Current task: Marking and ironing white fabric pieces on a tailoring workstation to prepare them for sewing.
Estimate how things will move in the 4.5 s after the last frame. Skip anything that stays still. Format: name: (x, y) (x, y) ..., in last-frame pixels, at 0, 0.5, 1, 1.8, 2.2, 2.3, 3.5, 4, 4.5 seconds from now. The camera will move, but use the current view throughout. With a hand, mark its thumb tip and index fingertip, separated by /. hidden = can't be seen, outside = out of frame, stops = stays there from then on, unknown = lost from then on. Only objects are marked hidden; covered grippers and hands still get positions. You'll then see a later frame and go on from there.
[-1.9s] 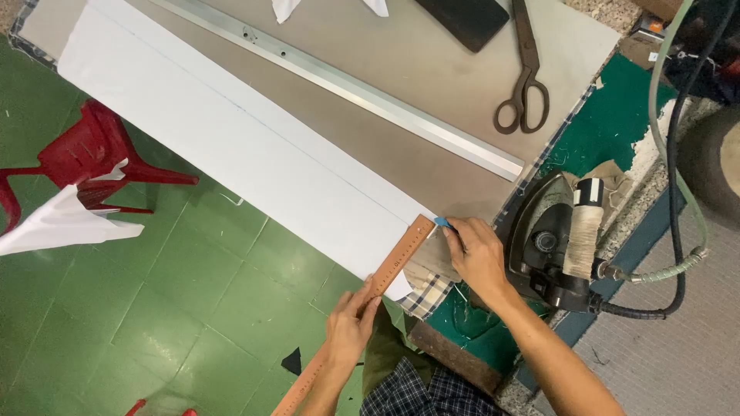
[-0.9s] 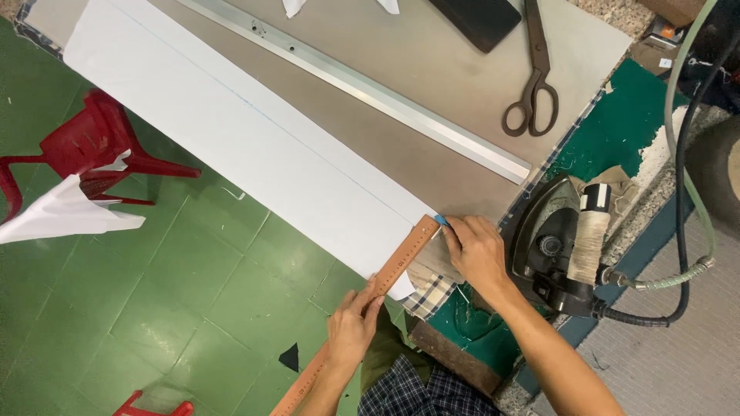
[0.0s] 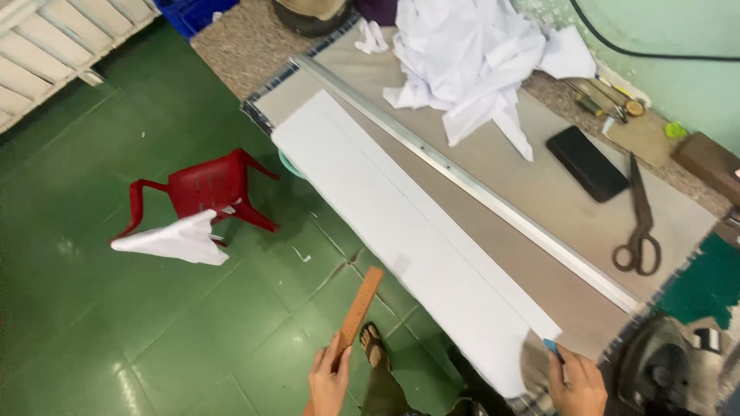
wooden ruler: (336, 352) (249, 293) (239, 209) (252, 160) (253, 159) (254, 160) (338, 133) (456, 85) (456, 85)
blue tailor's chalk: (549, 344) (457, 266) (372, 133) (337, 84) (322, 85) (321, 87) (438, 206) (473, 350) (554, 354)
long metal straightedge: (443, 164) (443, 164) (443, 164) (443, 164) (443, 164) (443, 164) (443, 164) (454, 181) (448, 187)
left hand: (348, 351)/(337, 333) (254, 288)/(241, 272) (252, 180)/(245, 164) (268, 131)/(269, 120) (269, 130)/(270, 117) (271, 131)/(272, 118) (349, 118)/(368, 107) (437, 140)/(429, 137) (431, 160)/(425, 159)
right hand: (552, 356)/(558, 348) (459, 269)/(463, 265) (376, 138)/(377, 132) (338, 87)/(340, 85) (324, 88)/(325, 86) (323, 90)/(325, 88) (435, 210)/(442, 209) (467, 350)/(463, 352) (550, 354)/(557, 364)

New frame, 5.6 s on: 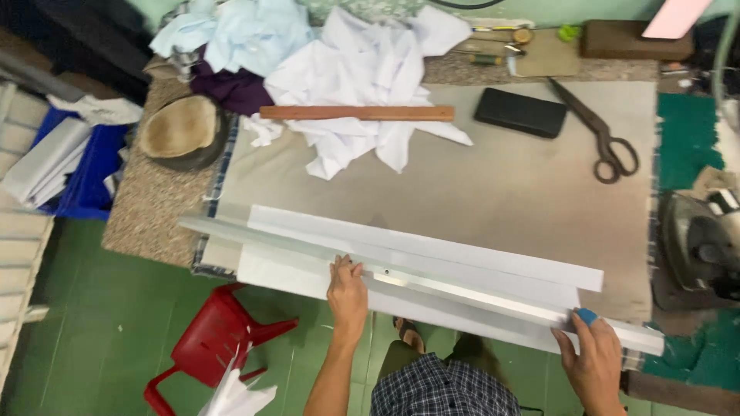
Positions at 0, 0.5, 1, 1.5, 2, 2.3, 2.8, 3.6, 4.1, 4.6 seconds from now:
blue tailor's chalk: (586, 315) (611, 292) (611, 289) (610, 292) (610, 294) (618, 291) (624, 289) stops
long metal straightedge: (399, 277) (397, 262) (406, 260) (402, 258) (401, 261) (408, 257) (406, 251) (406, 253) stops
left hand: (358, 267)/(354, 269) (371, 252)/(366, 251) (378, 247)/(375, 249) (379, 244)/(376, 249) (384, 246)/(380, 251) (360, 248)/(337, 238) (341, 240)/(311, 229) stops
right hand: (556, 334)/(574, 316) (589, 309)/(603, 296) (588, 303)/(600, 291) (585, 304)/(600, 293) (584, 307)/(600, 294) (594, 307)/(606, 294) (601, 302)/(613, 290) stops

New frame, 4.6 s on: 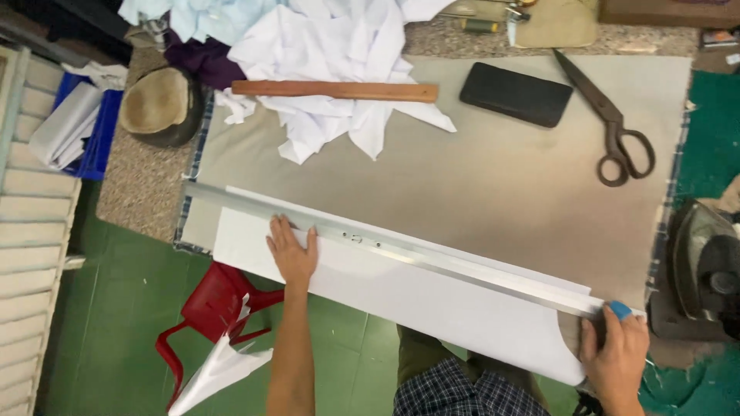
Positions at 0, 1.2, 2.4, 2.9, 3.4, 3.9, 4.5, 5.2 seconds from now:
blue tailor's chalk: (620, 309) (623, 308) (626, 309) (623, 309) (628, 310) (474, 229) (248, 181) (234, 183)
long metal straightedge: (387, 248) (388, 248) (389, 247) (389, 247) (391, 246) (388, 245) (346, 236) (329, 228)
right hand: (586, 322)/(606, 308) (589, 321)/(611, 308) (592, 322)/(612, 307) (592, 323)/(612, 308) (594, 326)/(617, 310) (472, 240)/(466, 234) (240, 185)/(246, 181) (236, 183)/(233, 177)

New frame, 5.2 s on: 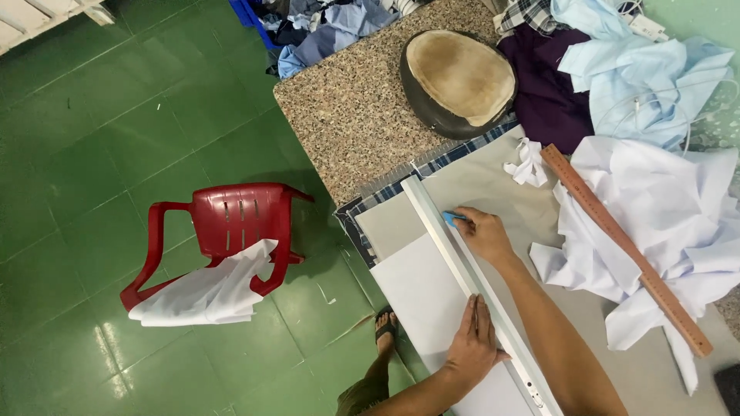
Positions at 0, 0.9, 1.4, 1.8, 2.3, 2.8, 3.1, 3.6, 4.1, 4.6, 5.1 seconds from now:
blue tailor's chalk: (451, 217) (482, 275) outside outside outside outside outside outside outside outside outside
long metal straightedge: (520, 364) (551, 415) outside (535, 403) (518, 386) (526, 392) outside outside outside outside outside
left hand: (510, 355)/(486, 308) (514, 353)/(489, 307) (519, 361)/(493, 313) (509, 355)/(492, 311) (507, 352)/(483, 302) (514, 359)/(485, 304) outside outside outside outside outside
right hand: (456, 222)/(454, 209) (488, 282)/(484, 274) outside outside outside outside outside outside outside outside outside

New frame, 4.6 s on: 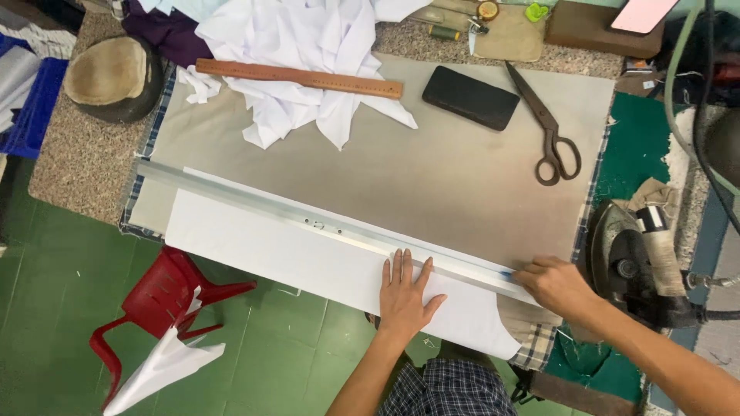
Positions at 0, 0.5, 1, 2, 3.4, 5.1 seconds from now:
blue tailor's chalk: (508, 275) (591, 306) (501, 218) (501, 203) stops
long metal straightedge: (341, 233) (348, 233) (339, 234) (281, 180) (258, 155) (238, 161)
long white fabric panel with chalk line: (341, 263) (341, 263) (341, 263) (341, 263) (353, 264) outside
left hand: (446, 296)/(430, 261) (441, 295)/(429, 258) (316, 238)/(309, 228) (251, 172)/(257, 179) (242, 168)/(239, 149) outside
right hand: (520, 280)/(525, 285) (584, 320)/(582, 302) (513, 222)/(515, 215) (481, 361)/(507, 360) (398, 288)/(405, 290) (365, 285)/(374, 275)

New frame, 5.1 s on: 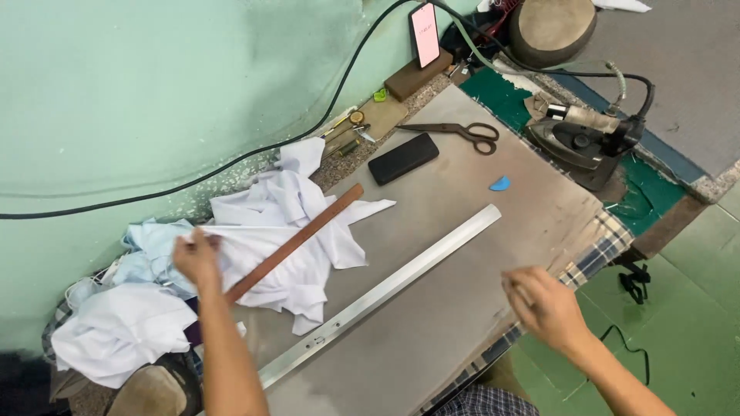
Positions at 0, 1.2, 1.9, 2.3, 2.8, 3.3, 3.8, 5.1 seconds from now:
long metal straightedge: (338, 326) (319, 301) (309, 309) stops
folded white fabric piece: hidden outside (420, 294) (420, 292) (424, 299) (414, 346) (407, 285) (440, 316)
left hand: (196, 229)/(199, 241) outside (421, 369)/(414, 360) (426, 351)/(418, 348) (441, 357)/(438, 355) outside outside (347, 413)/(321, 410)
right hand: (508, 294)/(504, 282) (420, 240)/(410, 219) (532, 261)/(533, 240) (507, 289)/(502, 267) (465, 342)/(449, 305) (518, 198)/(515, 189) (587, 150)/(577, 125) (543, 272)/(544, 242)

